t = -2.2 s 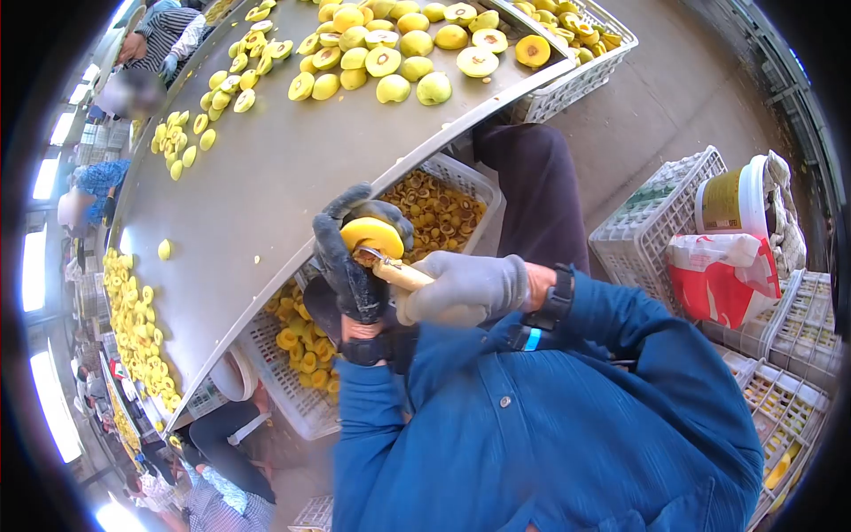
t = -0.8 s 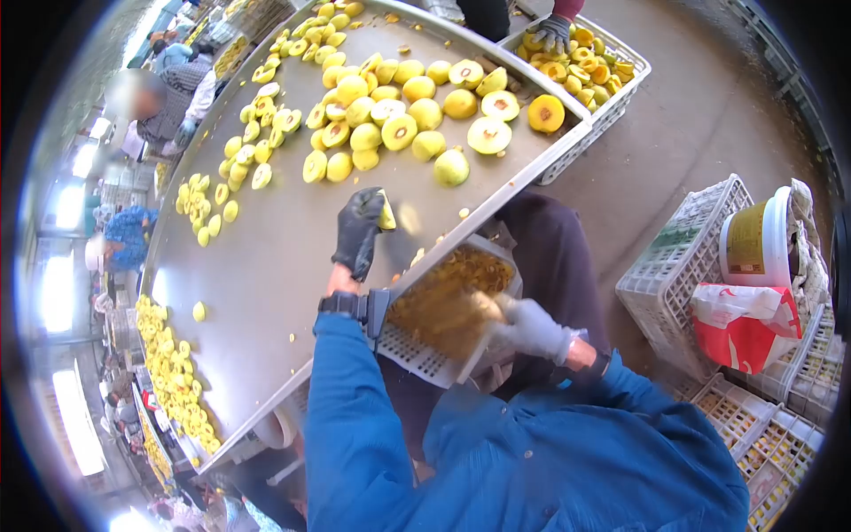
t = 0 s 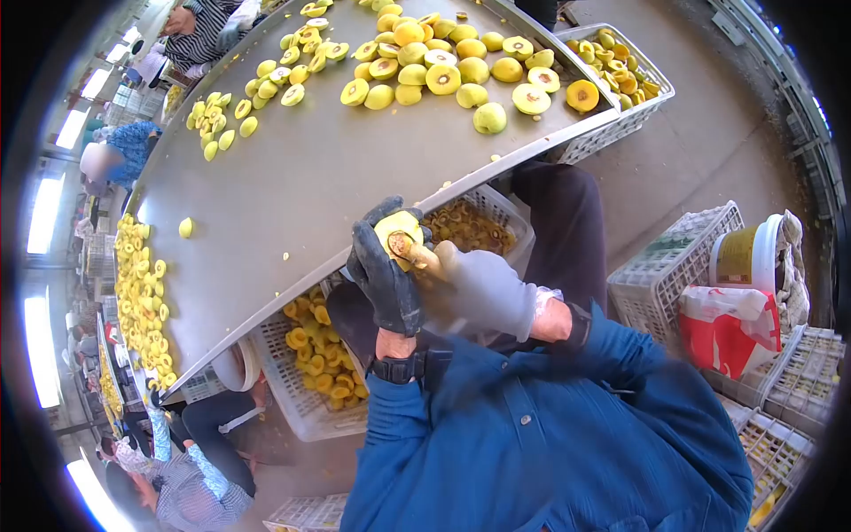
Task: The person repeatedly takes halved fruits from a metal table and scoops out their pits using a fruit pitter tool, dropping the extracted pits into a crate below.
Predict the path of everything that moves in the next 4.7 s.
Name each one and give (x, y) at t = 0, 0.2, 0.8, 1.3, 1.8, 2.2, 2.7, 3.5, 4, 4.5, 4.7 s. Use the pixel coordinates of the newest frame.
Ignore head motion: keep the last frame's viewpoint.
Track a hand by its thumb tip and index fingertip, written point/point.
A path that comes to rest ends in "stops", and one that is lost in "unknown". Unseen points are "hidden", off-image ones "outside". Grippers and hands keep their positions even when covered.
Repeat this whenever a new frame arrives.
wooden-handled fruit pitter: (423, 257) (424, 272) (443, 283) (404, 259) (479, 261) (487, 254) (495, 231) (441, 194) (436, 237) (434, 266) (437, 268)
yellow peach half: (399, 238) (399, 242) (413, 237) (373, 258) hidden hidden hidden hidden hidden hidden hidden
yellow peach half: (354, 92) (354, 92) (354, 92) (354, 92) (354, 92) (359, 94) (358, 106) (407, 203) (395, 240) (410, 258) (416, 257)
left hand: (356, 226)/(396, 205) (354, 228)/(402, 211) (373, 218)/(425, 210) (366, 263)/(353, 237) (329, 189)/(311, 168) (362, 99)/(349, 90) (359, 107)/(342, 102) (412, 211)/(387, 185) (355, 239)/(380, 207) (364, 249)/(406, 226) (369, 247)/(408, 226)
right hand: (436, 287)/(446, 266) (429, 305)/(435, 301) (457, 319)/(457, 329) (408, 280)/(415, 254) (480, 277)/(487, 263) (487, 269)/(496, 258) (490, 249)/(497, 238) (436, 214)/(425, 217) (436, 261)/(446, 241) (450, 293)/(455, 272) (460, 297)/(459, 274)

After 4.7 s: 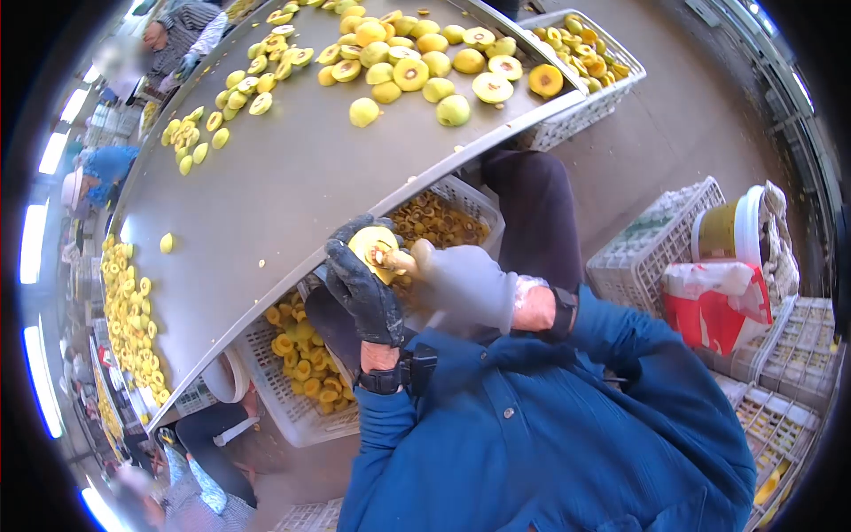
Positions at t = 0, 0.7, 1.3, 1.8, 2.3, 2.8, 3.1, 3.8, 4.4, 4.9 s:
wooden-handled fruit pitter: (400, 262) (406, 293) (390, 298) (417, 266) (443, 264) (441, 226) (386, 226) (403, 259) (420, 274) (399, 256)
yellow peach half: (374, 251) (386, 271) (364, 282) (294, 334) hidden hidden hidden hidden hidden hidden
yellow peach half: (363, 112) (363, 112) (363, 112) (363, 112) (363, 112) (345, 140) (359, 210) (374, 229) (373, 242) (335, 273)
left hand: (328, 245)/(368, 222) (345, 257)/(385, 246) (313, 265)/(363, 253) (279, 343)/(291, 317) (324, 146)/(307, 134) (323, 144)/(338, 141) (336, 221)/(359, 209) (329, 222)/(362, 195) (354, 228)/(380, 215) (331, 270)/(324, 257)
right hand: (425, 289)/(422, 266) (417, 320)/(422, 319) (405, 325)/(410, 330) (425, 278)/(425, 263) (446, 276)/(455, 264) (442, 245)/(446, 228) (395, 253)/(404, 231) (405, 295)/(411, 284) (431, 302)/(429, 311) (416, 275)/(426, 261)

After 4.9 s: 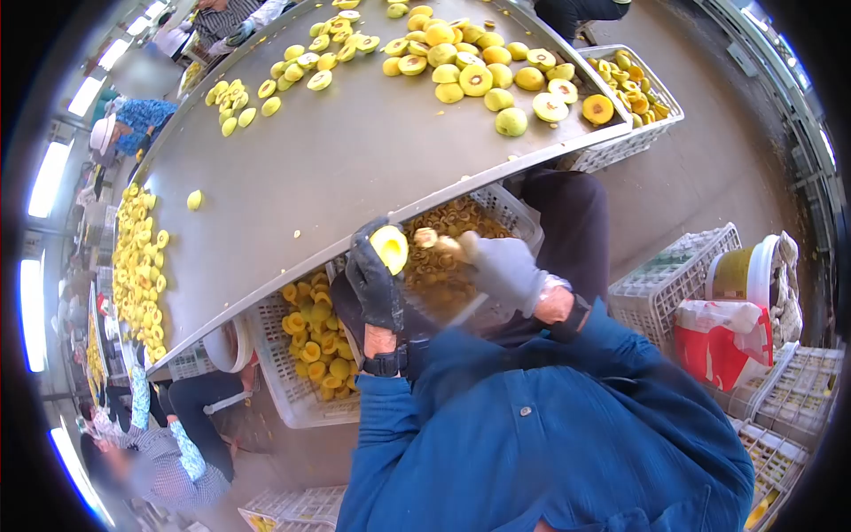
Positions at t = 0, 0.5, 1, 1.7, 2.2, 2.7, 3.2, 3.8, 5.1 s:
wooden-handled fruit pitter: (448, 246) (483, 257) (477, 253) (475, 261) (520, 181) (478, 230) (468, 237) (473, 238) (456, 272)
yellow peach half: (412, 64) (412, 64) (412, 64) (425, 156) (460, 175) (442, 217) (450, 213) (454, 218) (446, 240)
left hand: (383, 246)/(377, 233) (323, 208)/(311, 192) (414, 44)/(403, 33) (421, 169)/(426, 142) (453, 201)/(460, 152) (424, 212)/(435, 185) (432, 208)/(440, 186) (429, 211)/(444, 195) (401, 216)/(455, 223)
right hand: (461, 267)/(473, 254) (489, 267)/(497, 261) (476, 261)/(487, 262) (480, 271)/(489, 265) (509, 197)/(506, 197) (472, 253)/(484, 235) (471, 267)/(482, 247) (484, 267)/(493, 247) (466, 305)/(458, 310)

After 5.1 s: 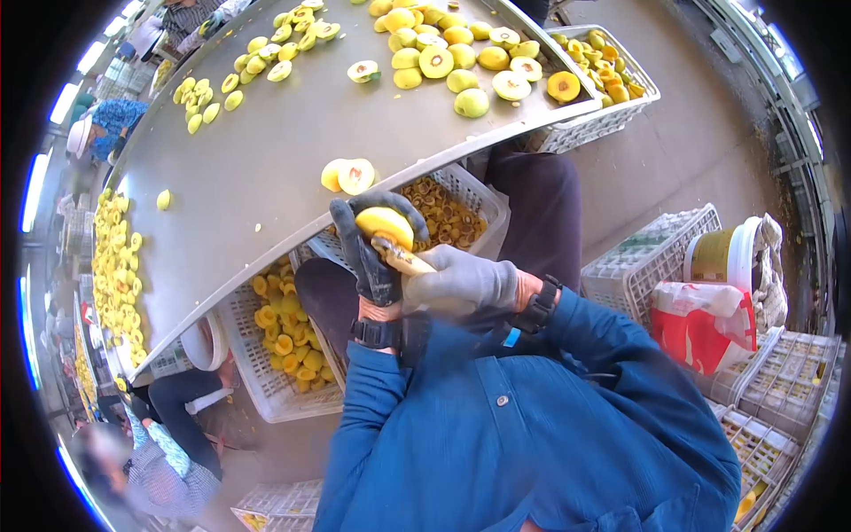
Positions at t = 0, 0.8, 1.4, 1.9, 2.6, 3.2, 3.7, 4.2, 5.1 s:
wooden-handled fruit pitter: (403, 259) (433, 229) (389, 173) (396, 232) (407, 250) (404, 240) (443, 217) (444, 241) (383, 222)
yellow peach half: (355, 176) (352, 173) (364, 201) (366, 221) (389, 218) (392, 208) (303, 248) hidden hidden
yellow peach half: (334, 174) (334, 174) (334, 174) (334, 174) (334, 174) (334, 174) (334, 174) (339, 161) (355, 198)
left hand: (339, 205)/(397, 209) (342, 179)/(328, 162) (373, 190)/(365, 175) (326, 212)/(338, 179) (346, 178)/(386, 169) (325, 190)/(387, 168) (254, 246)/(285, 215) (349, 165)/(325, 145) (310, 205)/(351, 181)
right hand: (413, 294)/(408, 299) (439, 247)/(450, 233) (383, 197)/(397, 183) (412, 258)/(419, 239) (407, 279)/(406, 282) (410, 276)/(416, 290) (441, 235)/(452, 224) (446, 255)/(455, 239) (389, 251)/(405, 231)

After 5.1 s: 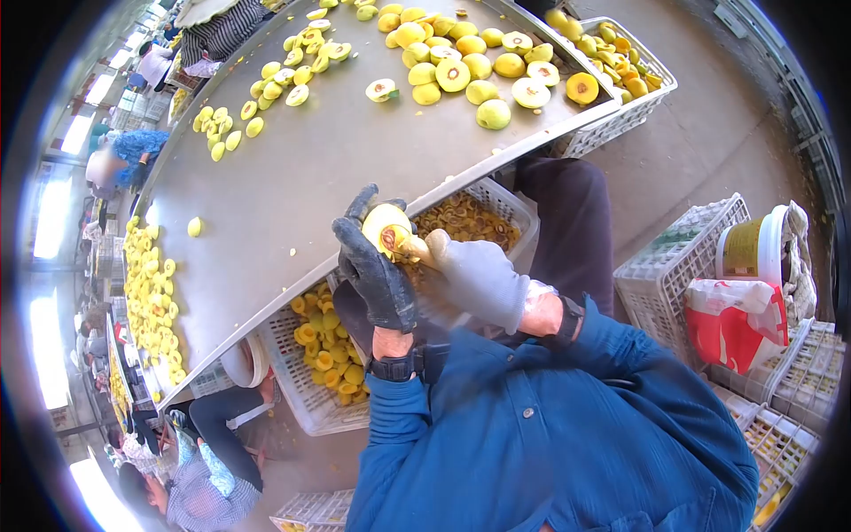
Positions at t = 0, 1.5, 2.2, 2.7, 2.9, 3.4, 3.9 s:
wooden-handled fruit pitter: (416, 247) (393, 285) (471, 252) (477, 243) (483, 177) (426, 232) (432, 262)
yellow peach half: (387, 230) (377, 273) hidden hidden hidden hidden hidden
yellow-green peach half: (382, 90) (382, 90) (382, 90) (387, 93) (403, 127) (383, 237) (408, 252)
left hand: (344, 241)/(381, 210) (393, 297)/(374, 270) (266, 272)/(246, 256) (396, 100)/(381, 80) (415, 144)/(395, 103) (342, 237)/(380, 204) (358, 244)/(400, 217)
right hand: (424, 275)/(439, 255) (407, 298)/(399, 280) (475, 263)/(476, 248) (480, 254)/(486, 244) (467, 195)/(469, 183) (424, 252)/(443, 232) (446, 285)/(457, 268)

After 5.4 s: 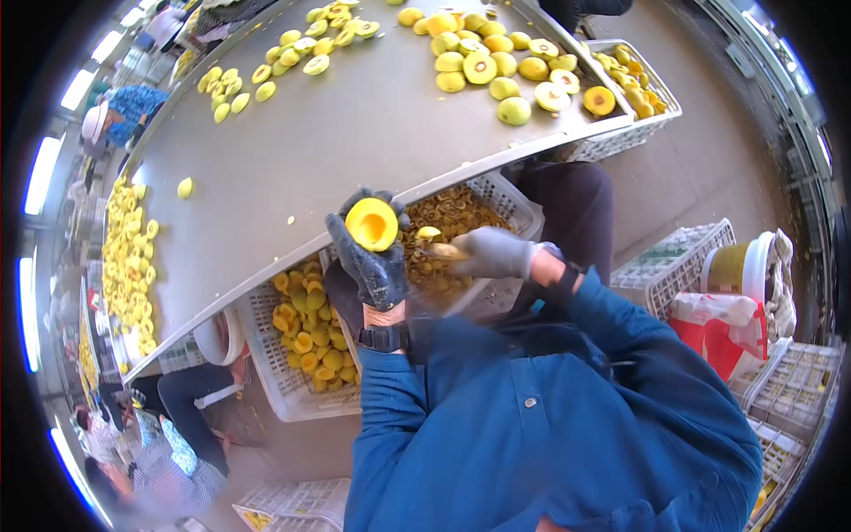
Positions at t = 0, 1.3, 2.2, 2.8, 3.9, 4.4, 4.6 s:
wooden-handled fruit pitter: (443, 250) (523, 206) (451, 216) (451, 214) (455, 227) (464, 225) (468, 227)
greenish peach half: (515, 110) (477, 125) (433, 198) (434, 204) (425, 216) (419, 219) (436, 223)
left hand: (331, 219)/(366, 192) (477, 112)/(482, 111) (415, 182)/(429, 175) (423, 177)/(437, 183) (386, 250)/(415, 236) (373, 261)/(396, 236) (390, 260)/(409, 230)
right hand: (456, 269)/(462, 269) (522, 229)/(530, 220) (469, 239)/(476, 225) (469, 249)/(475, 230) (475, 253)/(481, 233) (487, 251)/(489, 235) (492, 248)/(496, 232)

